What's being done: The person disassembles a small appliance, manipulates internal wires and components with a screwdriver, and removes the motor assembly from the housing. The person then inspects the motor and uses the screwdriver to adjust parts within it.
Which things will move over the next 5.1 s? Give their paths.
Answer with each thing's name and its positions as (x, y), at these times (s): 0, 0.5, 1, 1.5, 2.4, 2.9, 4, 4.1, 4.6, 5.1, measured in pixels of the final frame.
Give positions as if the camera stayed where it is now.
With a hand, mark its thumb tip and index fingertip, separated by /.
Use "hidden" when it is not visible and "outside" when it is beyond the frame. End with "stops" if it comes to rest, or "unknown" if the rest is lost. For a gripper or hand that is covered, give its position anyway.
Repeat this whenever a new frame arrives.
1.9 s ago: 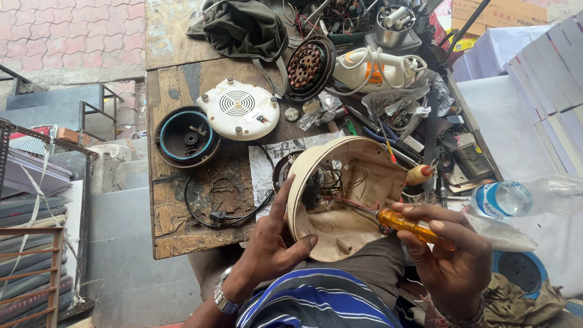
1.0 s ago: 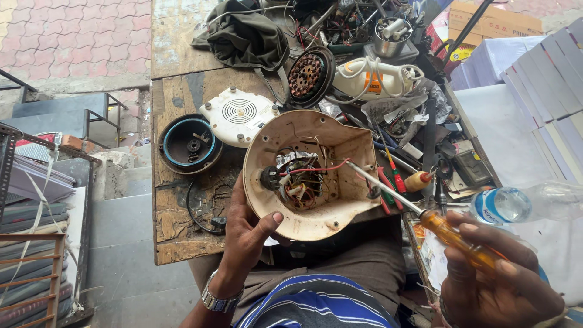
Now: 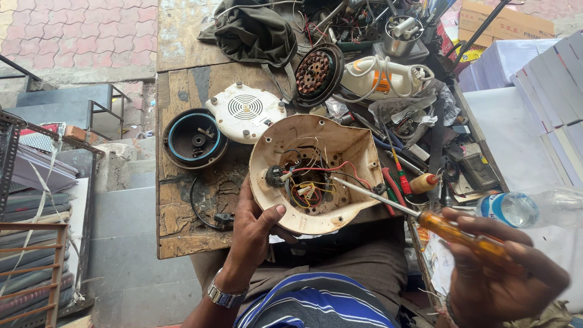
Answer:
orange-handled screwdriver: (426, 220) (365, 211) (379, 211) (405, 218) (389, 220) hidden (406, 222) (391, 227) (362, 241) (382, 235)
left hand: (280, 208)/(263, 166) (281, 210)/(262, 166) (287, 215)/(264, 161) (293, 218)/(268, 161) (291, 213)/(266, 162) (289, 210)/(269, 163) (290, 210)/(270, 167) (288, 212)/(268, 169) (285, 216)/(265, 176) (283, 211)/(244, 179)
right hand: (460, 244)/(508, 249) (379, 234)/(403, 215) (394, 233)/(418, 216) (427, 247)/(460, 228) (402, 251)/(423, 240) (476, 236)/(497, 220) (378, 222)/(384, 215) (367, 228)/(372, 219) (346, 242)/(350, 230) (354, 237)/(359, 229)

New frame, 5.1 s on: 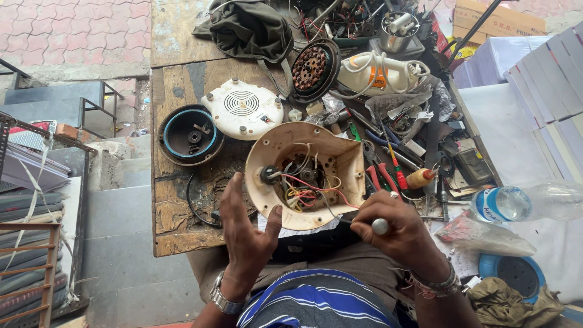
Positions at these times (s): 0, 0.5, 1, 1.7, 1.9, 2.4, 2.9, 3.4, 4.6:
orange-handled screwdriver: (379, 229) (394, 214) (392, 219) (341, 210) (342, 198) (329, 196) (337, 182) (336, 180) (333, 176)
left hand: (280, 206)/(241, 175) (296, 207)/(296, 201) (312, 196)/(307, 171) (313, 197)/(313, 188) (306, 187)/(314, 180) (303, 185)/(310, 182) (298, 177)/(299, 189) (296, 177)/(297, 193) (309, 190)/(308, 174)
right hand: (351, 232)/(357, 223) (386, 190)/(382, 193) (367, 224)/(364, 223) (325, 210)/(323, 191) (323, 198)/(325, 184) (316, 197)/(320, 190) (317, 190)/(319, 189) (316, 190)/(318, 189) (316, 185)/(321, 186)

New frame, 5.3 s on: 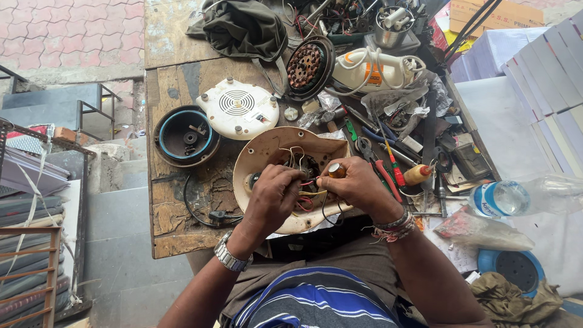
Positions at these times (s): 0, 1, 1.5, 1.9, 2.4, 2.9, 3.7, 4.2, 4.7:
left hand: (298, 184)/(301, 176) (313, 186)/(306, 176) (303, 182)/(300, 183) (301, 180)/(303, 183) (301, 180)/(306, 170) (311, 188)/(313, 172) (312, 187)/(316, 174) (306, 185)/(309, 178) (307, 183)/(308, 176)

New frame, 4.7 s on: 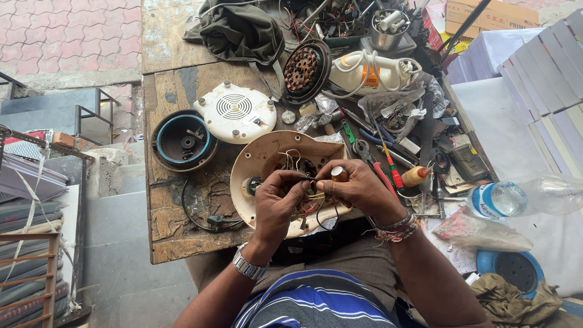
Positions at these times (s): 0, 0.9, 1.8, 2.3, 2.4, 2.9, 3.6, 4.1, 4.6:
cream plastic appliance housing: (291, 183) (291, 183) (291, 183) (312, 180) (313, 181) (292, 188) (287, 187) stops
orange-handled screwdriver: (340, 175) (332, 182) (330, 184) (356, 180) (358, 181) (336, 194) (330, 191) stops
left hand: (305, 184)/(305, 177) (282, 179)/(281, 169) (255, 174)/(255, 181) (207, 181)/(208, 179) (212, 182)/(209, 180) (208, 188)/(200, 192) (294, 191)/(295, 182) (298, 188)/(293, 186) (296, 185)/(290, 190)
right hand: (319, 185)/(319, 184) (314, 193)/(315, 189) (318, 194)/(322, 192) (336, 188)/(338, 187) (335, 188)/(338, 186) (317, 203)/(317, 197) (310, 200)/(312, 196) stops

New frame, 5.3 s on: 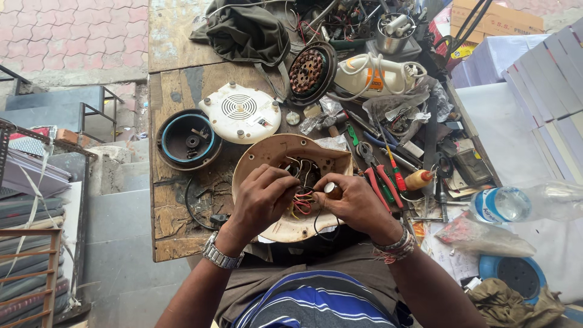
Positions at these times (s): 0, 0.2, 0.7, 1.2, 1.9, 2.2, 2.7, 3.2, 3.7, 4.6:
orange-handled screwdriver: (332, 190) (333, 190) (332, 192) (332, 191) (331, 192) (331, 189) (335, 187) (342, 183) (334, 190) (336, 191)
left hand: (297, 190)/(295, 182) (299, 193)/(296, 186) (297, 183)/(296, 195) (299, 192)/(298, 179) (297, 189)/(295, 197) (284, 175)/(285, 186) (312, 205)/(300, 201) (310, 212)/(311, 201) (301, 211)/(302, 204) (317, 209)/(313, 201)
right hand: (314, 197)/(316, 194) (314, 197)/(315, 195) (314, 197)/(314, 189) (312, 195)/(314, 188) (312, 196)/(312, 190) (313, 193)/(314, 185) (315, 191)/(315, 183) (321, 189)/(317, 176) (313, 197)/(313, 190) (317, 196)/(313, 188)

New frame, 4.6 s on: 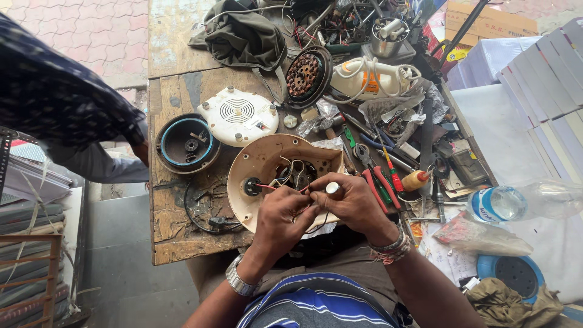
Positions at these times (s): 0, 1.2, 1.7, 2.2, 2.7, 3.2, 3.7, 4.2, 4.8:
cream plastic appliance housing: (287, 186) (287, 186) (287, 186) (287, 186) (287, 186) (287, 186) (290, 187) (295, 180) (337, 196)
orange-handled screwdriver: (334, 190) (336, 186) (337, 184) (335, 186) (340, 183) (368, 193) (393, 204) (386, 214) (411, 223)
left hand: (315, 208)/(311, 200) (304, 187)/(303, 179) (301, 189)/(303, 178) (299, 180)/(297, 190) (310, 185)/(309, 183) (282, 177)/(282, 178) (240, 191)/(230, 177) (250, 201)/(245, 172) (298, 219)/(280, 171)
right hand: (315, 196)/(312, 188) (317, 191)/(318, 187) (317, 189)/(320, 187) (318, 193)/(318, 187) (320, 187)/(323, 182) (352, 174)/(362, 170) (367, 209)/(366, 187) (365, 218)/(365, 195) (395, 227)/(390, 215)

